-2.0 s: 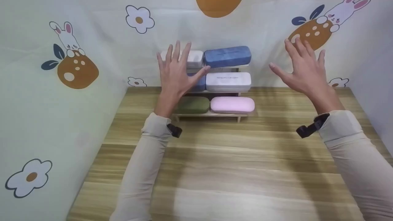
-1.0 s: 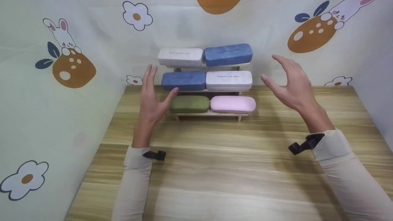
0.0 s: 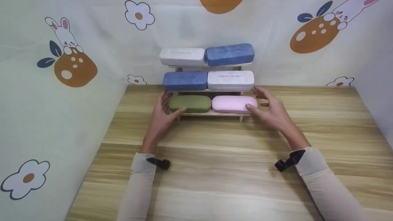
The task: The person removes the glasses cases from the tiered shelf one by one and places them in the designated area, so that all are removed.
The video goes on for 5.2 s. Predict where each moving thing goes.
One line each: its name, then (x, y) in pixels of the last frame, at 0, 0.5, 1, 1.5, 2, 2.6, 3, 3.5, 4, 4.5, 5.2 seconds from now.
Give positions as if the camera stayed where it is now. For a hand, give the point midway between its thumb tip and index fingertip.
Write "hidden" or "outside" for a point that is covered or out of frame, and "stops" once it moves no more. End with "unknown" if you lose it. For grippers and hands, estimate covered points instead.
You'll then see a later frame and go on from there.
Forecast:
pink glasses case: (235, 104) (235, 104) (235, 104) (237, 103) (241, 104) (246, 103) (256, 102) (268, 99) (271, 95) (266, 93) (266, 88)
left hand: (172, 100) (175, 104) (177, 106) stops
right hand: (248, 98) (245, 106) (244, 107) (247, 106) (254, 105) (258, 105) (269, 104) (281, 102) (282, 99) (276, 94) (277, 88)

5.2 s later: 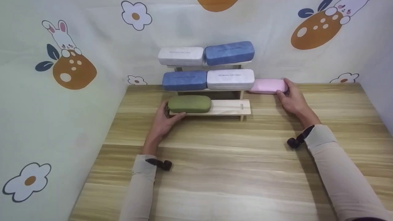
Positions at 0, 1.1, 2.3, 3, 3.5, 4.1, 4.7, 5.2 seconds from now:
olive green glasses case: (190, 104) (190, 104) (190, 104) (189, 104) (192, 103) (205, 104) (221, 109) (246, 108)
right hand: (279, 86) (278, 83) (212, 104) (198, 104) (200, 105) (213, 107) (231, 111) (257, 110)

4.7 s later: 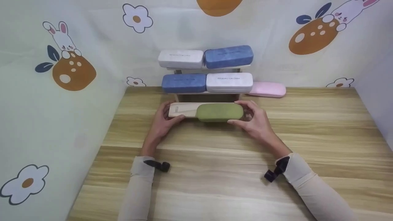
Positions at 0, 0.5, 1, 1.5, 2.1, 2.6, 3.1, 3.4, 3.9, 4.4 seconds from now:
olive green glasses case: (220, 112) (245, 111) (265, 112) (278, 109) (293, 107) (305, 105) (310, 100) (312, 95) (308, 91) (308, 90)
right hand: (230, 114) (256, 113) (276, 114) (289, 111) (305, 109) (317, 108) (320, 103) (324, 97) (321, 92) (319, 89)

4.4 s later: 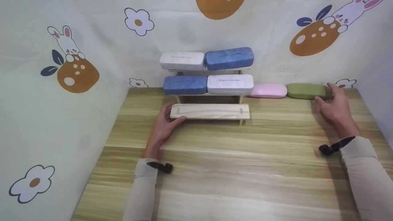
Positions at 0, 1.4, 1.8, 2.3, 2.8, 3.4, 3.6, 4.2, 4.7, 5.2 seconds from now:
white glasses case: (230, 83) (230, 83) (230, 83) (230, 84) (231, 84) (240, 88) (244, 90) (259, 92) (275, 91) (274, 101)
right hand: (320, 91) (259, 88) (252, 84) (244, 83) (245, 84) (255, 91) (259, 93) (275, 96) (290, 97) (290, 103)

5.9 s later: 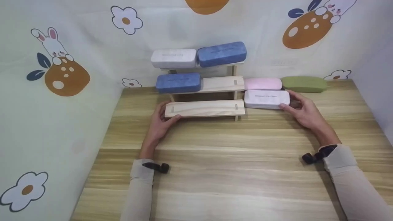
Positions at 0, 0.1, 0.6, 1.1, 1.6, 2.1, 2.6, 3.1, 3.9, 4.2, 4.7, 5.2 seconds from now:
right hand: (281, 100) (280, 100) (277, 98) (276, 96) (276, 94) (264, 90) (238, 87) (216, 83) (194, 82) (192, 83) (191, 86) (195, 88)

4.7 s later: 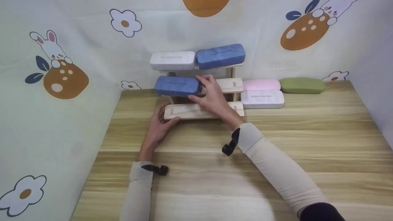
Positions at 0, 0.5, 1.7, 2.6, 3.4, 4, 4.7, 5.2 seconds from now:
blue glasses case: (177, 87) (181, 88) (214, 88) (254, 92) (282, 92) (301, 96) (303, 97) (314, 99)
right hand: (190, 88) (194, 90) (230, 89) (273, 93) (301, 94) (319, 98) (320, 100) (333, 99)

